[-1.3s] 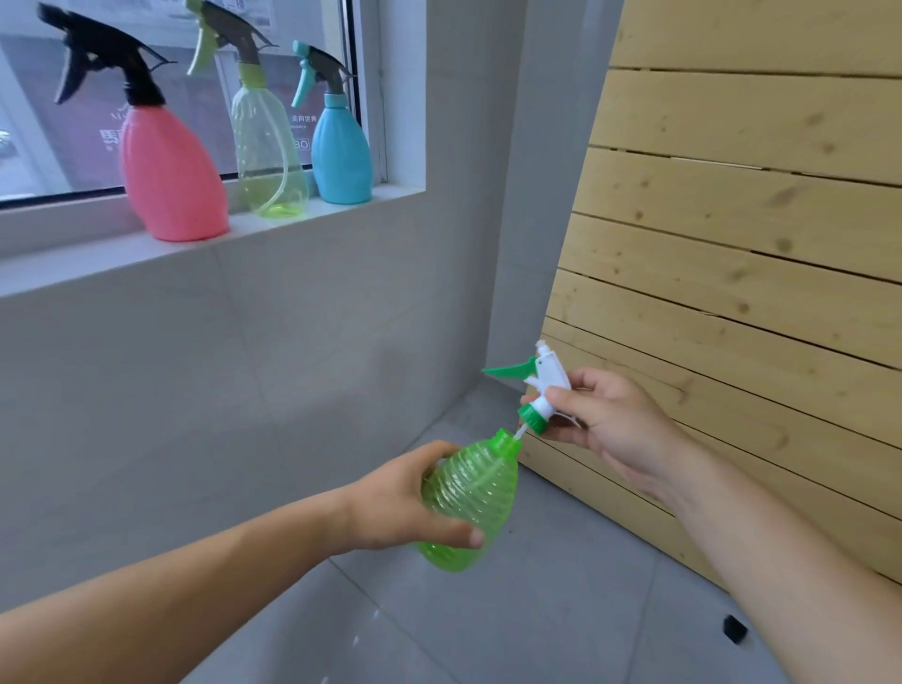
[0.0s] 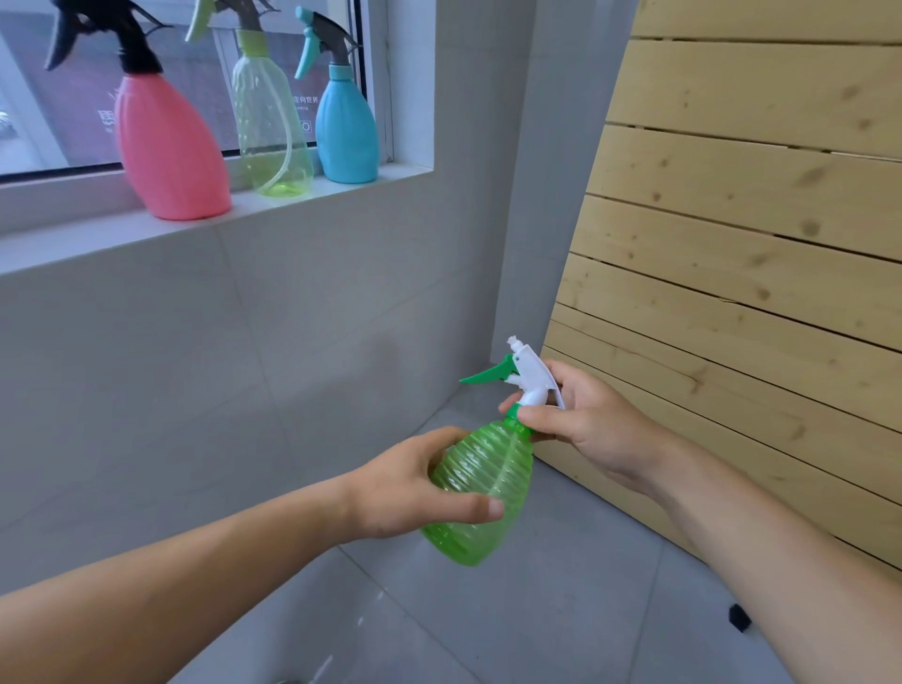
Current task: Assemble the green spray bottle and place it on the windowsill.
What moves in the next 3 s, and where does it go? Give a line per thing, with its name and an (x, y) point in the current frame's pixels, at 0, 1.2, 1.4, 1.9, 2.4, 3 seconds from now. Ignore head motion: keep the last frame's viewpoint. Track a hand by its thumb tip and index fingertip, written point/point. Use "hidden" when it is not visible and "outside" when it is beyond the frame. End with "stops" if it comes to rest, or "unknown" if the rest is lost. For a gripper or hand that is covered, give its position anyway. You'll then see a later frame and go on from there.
green ribbed plastic bottle: (481, 491) (485, 465) (484, 461) (471, 442) (359, 352) outside
white spray head with green trigger: (527, 375) (518, 343) (512, 336) (500, 332) (343, 215) outside
left hand: (496, 508)/(495, 464) (501, 474)/(497, 435) (506, 474)/(495, 435) (504, 461)/(466, 417) (327, 327)/(360, 327) outside
right hand: (514, 409)/(505, 385) (521, 381)/(501, 377) (513, 374)/(492, 378) (495, 366)/(480, 373) (389, 362)/(385, 317) outside/(13, 103)

